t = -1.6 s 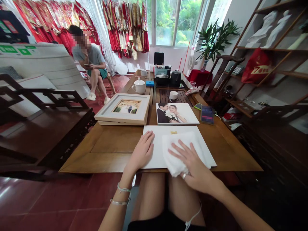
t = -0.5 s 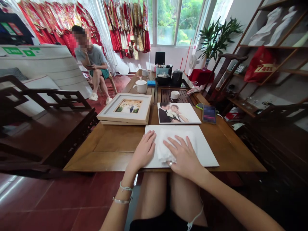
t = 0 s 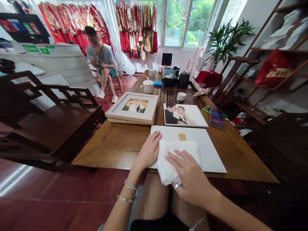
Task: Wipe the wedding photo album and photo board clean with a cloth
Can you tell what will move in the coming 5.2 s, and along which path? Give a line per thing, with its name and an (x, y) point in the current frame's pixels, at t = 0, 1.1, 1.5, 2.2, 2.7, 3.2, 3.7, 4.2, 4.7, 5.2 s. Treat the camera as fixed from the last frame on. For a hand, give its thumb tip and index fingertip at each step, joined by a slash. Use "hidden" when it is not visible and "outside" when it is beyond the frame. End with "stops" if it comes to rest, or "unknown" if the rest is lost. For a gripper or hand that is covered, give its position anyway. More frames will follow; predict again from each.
white folded cloth: (178, 161) (180, 141) (180, 155) (187, 156) (209, 156) (204, 139) (184, 161) (188, 153) (181, 146) (181, 151)
right hand: (174, 179)/(165, 156) (174, 155)/(171, 143) (175, 172)/(169, 156) (195, 177)/(176, 154) (219, 175)/(197, 155) (205, 152)/(193, 136) (200, 185)/(172, 162) (180, 169)/(172, 149) (169, 157)/(167, 140) (176, 166)/(167, 148)

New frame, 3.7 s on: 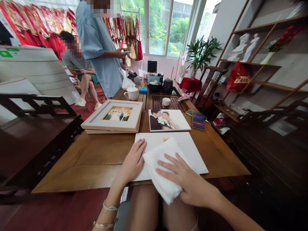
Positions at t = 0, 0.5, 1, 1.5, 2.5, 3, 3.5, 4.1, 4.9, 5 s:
white folded cloth: (168, 168) (172, 159) (166, 152) (165, 158) (167, 137) (188, 147) (188, 154) (185, 182) (167, 172) (167, 158)
right hand: (184, 190)/(156, 171) (165, 177)/(156, 157) (154, 165)/(152, 148) (161, 175)/(151, 157) (169, 144)/(160, 139) (192, 163)/(177, 147) (193, 169)/(177, 147) (193, 206)/(168, 172) (172, 198)/(152, 168) (170, 177)/(155, 154)

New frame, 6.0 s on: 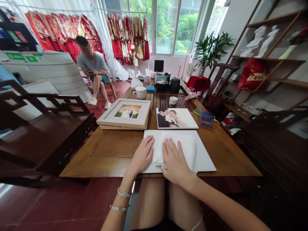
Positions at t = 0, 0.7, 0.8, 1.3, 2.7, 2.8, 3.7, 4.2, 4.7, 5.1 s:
white folded cloth: (176, 153) (174, 145) (168, 138) (163, 133) (188, 137) (185, 140) (196, 143) (197, 150) (191, 145) (182, 155)
right hand: (161, 165)/(162, 144) (168, 143)/(161, 138) (164, 136)/(159, 135) (163, 133)/(160, 134) (177, 143)/(176, 130) (173, 148)/(172, 133) (194, 157)/(184, 139) (201, 164)/(186, 146) (184, 155)/(178, 139) (185, 171)/(174, 150)

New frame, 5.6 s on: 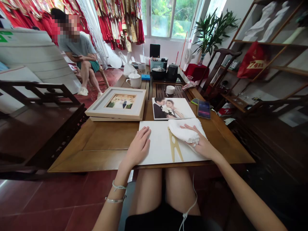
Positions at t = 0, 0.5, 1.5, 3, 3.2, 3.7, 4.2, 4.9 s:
white folded cloth: (186, 132) (189, 144) (186, 137) (168, 158) (169, 151) (168, 153) (169, 135) (173, 125)
right hand: (186, 140)/(180, 128) (192, 155)/(183, 141) (188, 147)/(181, 133) (161, 180)/(151, 156) (161, 171)/(154, 150) (157, 173)/(151, 150) (164, 134)/(158, 131) (173, 125)/(166, 125)

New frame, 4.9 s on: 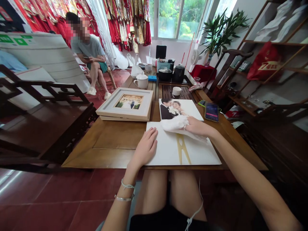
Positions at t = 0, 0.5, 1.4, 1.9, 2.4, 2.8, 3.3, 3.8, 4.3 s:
white folded cloth: (180, 126) (201, 139) (197, 136) (201, 151) (194, 135) (189, 149) (202, 137) (197, 137) (177, 152)
right hand: (181, 127)/(174, 126) (205, 156)/(189, 138) (189, 148)/(185, 130) (194, 167)/(187, 146) (187, 138)/(182, 126) (185, 157)/(178, 141) (193, 141)/(190, 129) (186, 138)/(183, 128) (160, 167)/(158, 143)

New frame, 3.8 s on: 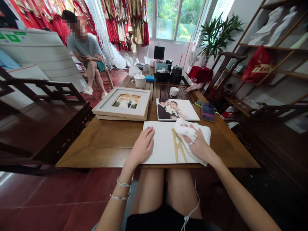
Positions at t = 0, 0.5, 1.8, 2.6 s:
white folded cloth: (193, 136) (173, 151) (165, 127) (193, 149)
right hand: (183, 137)/(180, 127) (157, 165)/(155, 142) (161, 118)/(157, 121) (212, 159)/(203, 143)

